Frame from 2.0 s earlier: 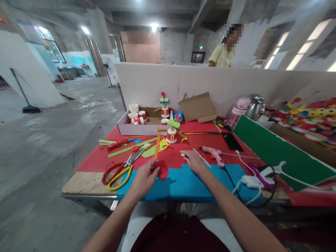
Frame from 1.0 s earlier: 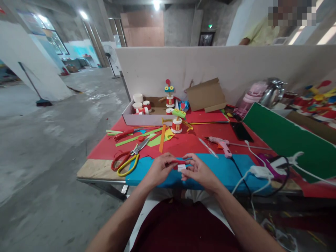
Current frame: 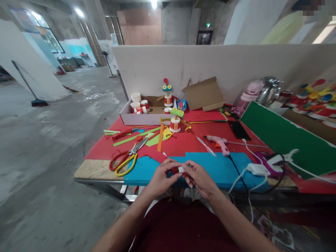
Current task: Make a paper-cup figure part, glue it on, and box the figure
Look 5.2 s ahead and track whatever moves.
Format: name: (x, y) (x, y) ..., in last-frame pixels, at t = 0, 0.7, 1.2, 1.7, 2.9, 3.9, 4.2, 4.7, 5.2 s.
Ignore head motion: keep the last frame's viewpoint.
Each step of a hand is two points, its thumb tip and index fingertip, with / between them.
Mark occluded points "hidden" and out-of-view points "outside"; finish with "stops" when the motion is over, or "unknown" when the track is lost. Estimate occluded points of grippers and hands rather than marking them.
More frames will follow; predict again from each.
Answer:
red paper strip: (174, 168) (170, 163) (174, 166) (175, 165) (177, 162) (182, 166) (184, 166) (185, 168) (182, 168)
left hand: (181, 173)/(185, 166) (184, 173)/(181, 167) (186, 173)/(181, 165) (177, 163)/(177, 165) (174, 176)/(175, 178) (176, 167)/(176, 169) (178, 177)/(184, 174) (180, 177)/(182, 175) (176, 162)/(177, 161)
right hand: (181, 163)/(183, 168) (183, 172)/(186, 168) (186, 169)/(187, 167) (187, 170)/(188, 166) (179, 170)/(178, 168) (181, 166)/(180, 172) (183, 166)/(181, 168) (185, 178)/(180, 174) (186, 184)/(180, 179)

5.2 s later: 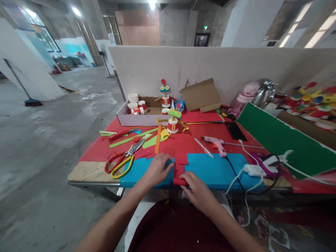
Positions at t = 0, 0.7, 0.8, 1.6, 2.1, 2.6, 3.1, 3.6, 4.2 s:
red paper strip: (180, 170) (178, 168) (178, 168) (185, 156) (183, 154) (185, 158) (184, 158) (182, 162) (184, 164)
left hand: (173, 164)/(174, 162) (172, 149)/(175, 149) (174, 150)/(176, 149) (172, 136)/(172, 137) (175, 162)/(181, 143) (179, 164)/(177, 156) (188, 172)/(183, 168) (188, 170)/(182, 167) (190, 175)/(182, 168)
right hand: (183, 185)/(177, 180) (182, 181)/(177, 177) (183, 181)/(178, 176) (188, 165)/(184, 162) (185, 168)/(182, 165) (189, 166)/(186, 161) (188, 169)/(189, 156) (190, 171)/(181, 165) (189, 174)/(181, 168)

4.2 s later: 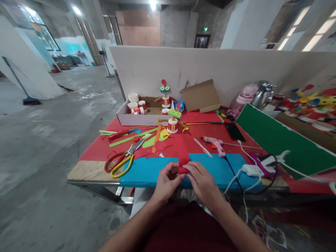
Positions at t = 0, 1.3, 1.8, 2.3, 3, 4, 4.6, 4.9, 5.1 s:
red paper strip: (183, 163) (175, 146) stops
pink hot glue gun: (216, 143) (216, 142) (207, 137) (192, 148) (189, 150) (192, 149) (190, 150) stops
left hand: (189, 173)/(181, 167) (177, 151)/(173, 150) stops
right hand: (189, 173)/(180, 167) (218, 148)/(220, 147) (208, 142)/(208, 144) (195, 157)/(192, 151) (192, 158)/(189, 152) (195, 158)/(192, 151) (193, 157)/(189, 150) stops

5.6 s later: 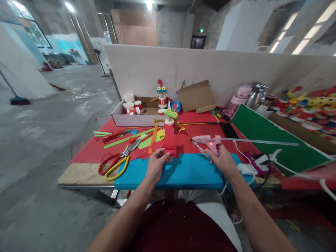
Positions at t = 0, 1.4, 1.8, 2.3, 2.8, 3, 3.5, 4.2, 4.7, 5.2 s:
red paper strip: (170, 144) (176, 152) (178, 154) (177, 156) (174, 159) (181, 158) (188, 153) (188, 159) (188, 163) (193, 165)
pink hot glue gun: (209, 142) (219, 143) stops
red and yellow handled scissors: (122, 157) (122, 157) (122, 157) (122, 157) (122, 157) (124, 155) (121, 153) (172, 191) (174, 186) (160, 182)
left hand: (172, 152)/(167, 150) (179, 161)/(174, 161) (179, 166)/(175, 161) (182, 167)/(175, 164) (180, 167)/(175, 166) (129, 160)/(128, 158) (117, 165)/(113, 166) (169, 201)/(169, 197) (173, 196)/(173, 195) (159, 191)/(161, 187)
right hand: (205, 149)/(207, 147) (177, 163)/(177, 159) (179, 165)/(178, 162) (180, 167)/(180, 161) (181, 166)/(181, 162) (187, 162)/(188, 159) (197, 157)/(198, 155) (194, 159)/(193, 155) (189, 160)/(188, 156) (194, 166)/(193, 159)

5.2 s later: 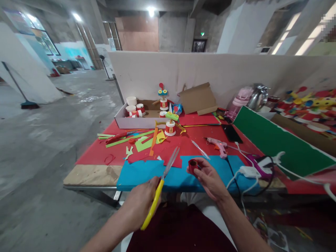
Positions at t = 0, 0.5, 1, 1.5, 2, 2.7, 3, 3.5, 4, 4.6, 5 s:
red paper strip: (193, 167) (191, 173) (190, 173) (189, 170) (189, 169) (190, 169) (190, 169) (189, 170) stops
red and yellow handled scissors: (161, 183) (162, 186) (159, 187) (159, 188) (161, 188) (164, 188) (164, 190) (165, 192) (165, 193) stops
left hand: (160, 193)/(161, 189) (154, 189)/(156, 182) (153, 188)/(154, 186) (152, 195)/(156, 187) (155, 196)/(157, 189) (157, 197)/(159, 190) (156, 199)/(159, 194) (156, 200)/(158, 195) (160, 202)/(160, 201) (161, 204)/(160, 203) (157, 203)/(159, 202)
right hand: (194, 168)/(193, 161) (192, 170)/(187, 167) (191, 166)/(186, 167) (189, 168)/(188, 163) (188, 167)/(189, 163) (189, 167)/(189, 163) (188, 169)/(190, 163) (189, 168)/(189, 164) (187, 170)/(188, 166) (188, 170)/(189, 166) (190, 168)/(190, 166)

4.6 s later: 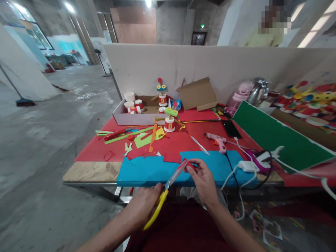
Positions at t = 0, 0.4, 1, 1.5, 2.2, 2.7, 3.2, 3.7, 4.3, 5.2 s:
red paper strip: (188, 167) (189, 167) (191, 166) (190, 167) (191, 167) (195, 157) (184, 176) (186, 177) (176, 165) (168, 156)
red and yellow handled scissors: (165, 189) (164, 190) (166, 191) (167, 193) (169, 196) (109, 154) (109, 157) stops
left hand: (161, 198)/(160, 197) (157, 198)/(159, 197) (159, 199)/(160, 196) (160, 202)/(162, 198) (168, 203)/(167, 203) (110, 158)/(103, 162) (170, 167)/(170, 171) (184, 175)/(187, 170) (180, 165)/(174, 159) (173, 156)/(167, 152)
right hand: (187, 165)/(189, 161) (190, 163)/(190, 161) (188, 165)/(192, 158) (188, 167)/(192, 158) (188, 168)/(192, 159) (196, 160)/(193, 153) (186, 180)/(182, 164) (190, 181)/(184, 170) (180, 166)/(180, 165) unknown

